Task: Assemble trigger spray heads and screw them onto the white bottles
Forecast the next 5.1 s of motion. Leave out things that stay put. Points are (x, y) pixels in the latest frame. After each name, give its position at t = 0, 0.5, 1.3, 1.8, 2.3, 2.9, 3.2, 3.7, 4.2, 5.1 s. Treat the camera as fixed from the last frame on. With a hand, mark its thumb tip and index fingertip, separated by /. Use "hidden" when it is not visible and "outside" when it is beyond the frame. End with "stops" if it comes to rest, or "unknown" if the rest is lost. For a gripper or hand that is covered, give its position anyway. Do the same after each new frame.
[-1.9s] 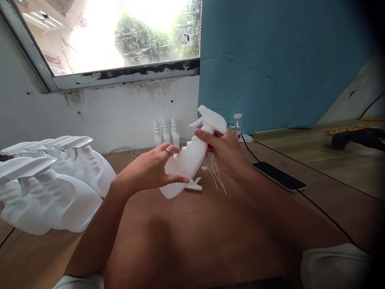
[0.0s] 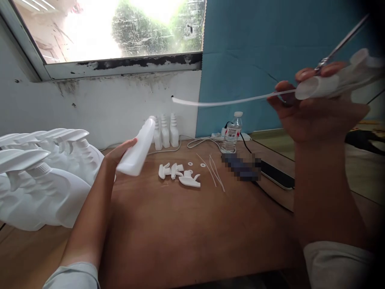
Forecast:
white plastic bottle: (137, 149) (136, 128) (149, 131) stops
white trigger spray head: (340, 79) (296, 83) (209, 124) (185, 192) (182, 193) (179, 191) (173, 196) (174, 194) (176, 194) (178, 196)
thin metal pry tool: (340, 46) (273, 74) (212, 148) (191, 174) (190, 180) (204, 167) (212, 159) (205, 192) (200, 205) (204, 203)
thin white dip tube: (232, 102) (227, 135) (250, 154) (239, 185) (232, 184) (228, 189) stops
left hand: (137, 138)/(142, 147) (144, 136)/(137, 132) (156, 135)/(154, 135) (191, 187)/(188, 187) (187, 186)/(184, 186) (179, 184)/(180, 182) (178, 176)/(173, 186) (178, 175)/(174, 185) (179, 176)/(176, 183) (181, 178)/(178, 185)
right hand: (304, 99)/(326, 74) (262, 108)/(268, 98) (220, 124)/(217, 125) (194, 190)/(197, 192) (191, 191)/(202, 196) (214, 157)/(224, 144) (208, 162)/(207, 165) (199, 190)/(195, 193) (195, 204)/(195, 211) (195, 198)/(198, 209)

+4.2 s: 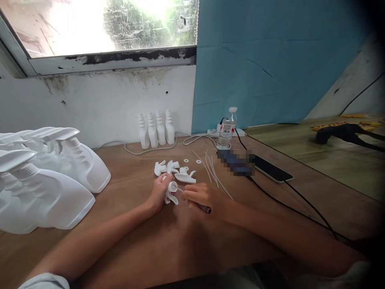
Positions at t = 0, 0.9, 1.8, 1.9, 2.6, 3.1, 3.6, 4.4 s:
thin metal pry tool: (195, 201) (199, 199) (195, 200) (198, 195) (188, 208) (199, 211) (209, 190) (210, 166)
small white washer: hidden hidden hidden hidden (165, 190) (173, 212) (194, 200) (194, 165)
left hand: (174, 173)/(171, 181) (176, 176)/(173, 182) (174, 176)/(168, 183) (176, 178)/(169, 185) (174, 176)/(166, 188) (173, 174)/(165, 185) (172, 176)/(172, 184) (178, 194)/(185, 190)
right hand: (190, 200)/(190, 207) (190, 195)/(192, 206) (193, 197)/(192, 207) (194, 194)/(193, 204) (187, 213)/(182, 219) (197, 211)/(197, 219) (197, 193)/(208, 198) (203, 168)/(202, 175)

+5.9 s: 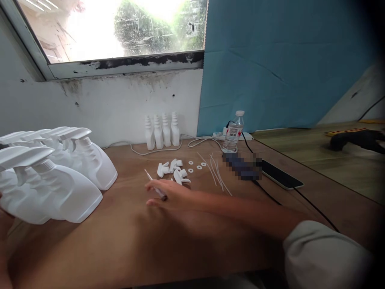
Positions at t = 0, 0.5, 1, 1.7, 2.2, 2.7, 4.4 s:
thin metal pry tool: (156, 186) (116, 178) (144, 180) (159, 164) (152, 163) (148, 162) (141, 121)
bunch of white spray bottles: (48, 189) (64, 188) (98, 185) (132, 161) (127, 157) (125, 157) (119, 158)
right hand: (148, 206)/(147, 192) (96, 223)/(108, 172) (130, 210)/(135, 170) (144, 185)/(152, 158) (136, 178)/(146, 154) (132, 176)/(144, 154) (133, 134)/(135, 126)

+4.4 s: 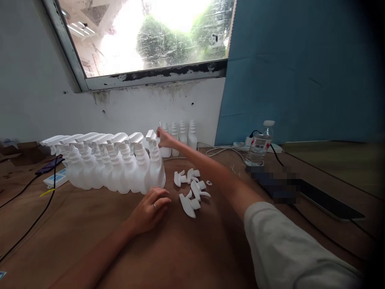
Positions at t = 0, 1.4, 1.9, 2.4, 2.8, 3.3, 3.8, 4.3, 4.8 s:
white plastic bottle: (167, 140) (167, 140) (167, 140) (167, 140) (167, 140) (167, 140) (164, 141) (156, 141) (151, 138)
thin metal pry tool: (161, 128) (265, 106) hidden hidden hidden outside outside outside outside
white plastic bottle: (156, 170) (218, 182) (217, 165) (208, 136) (203, 133) (197, 136) (194, 138) (184, 138) (179, 138)
white trigger spray head: (152, 137) (294, 150) (377, 123) outside hidden hidden hidden outside outside
white plastic bottle: (175, 135) (175, 135) (175, 135) (175, 135) (175, 135) (175, 135) (173, 140) (165, 140) (159, 139)
white plastic bottle: (183, 135) (183, 135) (183, 135) (183, 135) (183, 135) (183, 135) (179, 138) (170, 138) (164, 140)
white plastic bottle: (192, 136) (192, 136) (192, 136) (192, 136) (192, 136) (192, 136) (194, 131) (187, 132) (181, 137)
left hand: (163, 206)/(171, 202) (217, 170)/(222, 163) (220, 151)/(215, 153) (211, 136)/(203, 133) (207, 133)/(198, 128) (202, 135)/(193, 130) (198, 136)/(189, 131) (189, 136)/(181, 132) (183, 136)/(175, 132)
right hand: (153, 141)/(155, 134) (275, 163)/(259, 139) unknown

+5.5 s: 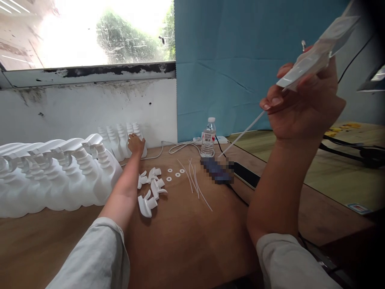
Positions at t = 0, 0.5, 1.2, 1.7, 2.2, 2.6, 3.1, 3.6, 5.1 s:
thin metal pry tool: (303, 47) (235, 86) (180, 116) (166, 187) (172, 214) (180, 183) (178, 197) (171, 222) (165, 211)
white trigger spray head: (314, 56) (285, 63) (165, 134) (153, 215) (151, 230) (148, 226) (142, 217) (145, 218) (142, 223)
thin white dip tube: (242, 134) (239, 135) (213, 166) (196, 187) (195, 196) (186, 169) (186, 178) stops
left hand: (143, 139)/(135, 135) (145, 142)/(139, 135) (152, 123)/(164, 134) (158, 221)/(160, 207) (158, 227)/(160, 224) (147, 210)/(156, 218) (145, 198)/(146, 213) (146, 200)/(147, 212) (149, 204)/(146, 215)
right hand: (298, 81)/(311, 62) (278, 83)/(279, 66) (169, 138)/(169, 128) (167, 212)/(172, 216) (167, 231)/(179, 230) (177, 205)/(189, 200) (173, 207)/(174, 208) (173, 228)/(161, 226) (173, 204)/(169, 213)

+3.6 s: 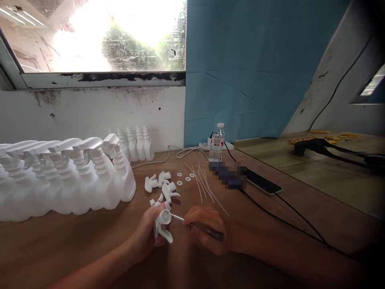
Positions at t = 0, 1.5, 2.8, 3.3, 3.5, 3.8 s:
thin metal pry tool: (196, 226) (186, 214) (193, 193) (213, 176) (215, 175) (213, 178)
white trigger spray head: (163, 222) (160, 227) (163, 226) (177, 152) (183, 157) (168, 177)
small white washer: hidden (163, 220) (185, 196) (199, 178) hidden hidden
left hand: (165, 202)/(164, 216) (167, 206)/(164, 220) (167, 205)/(165, 219) (182, 156)/(173, 150) (182, 164)/(179, 156) (164, 181)/(167, 176)
right hand: (198, 232)/(186, 229) (193, 207)/(191, 217) (196, 185)/(195, 192) (201, 174)/(199, 183) stops

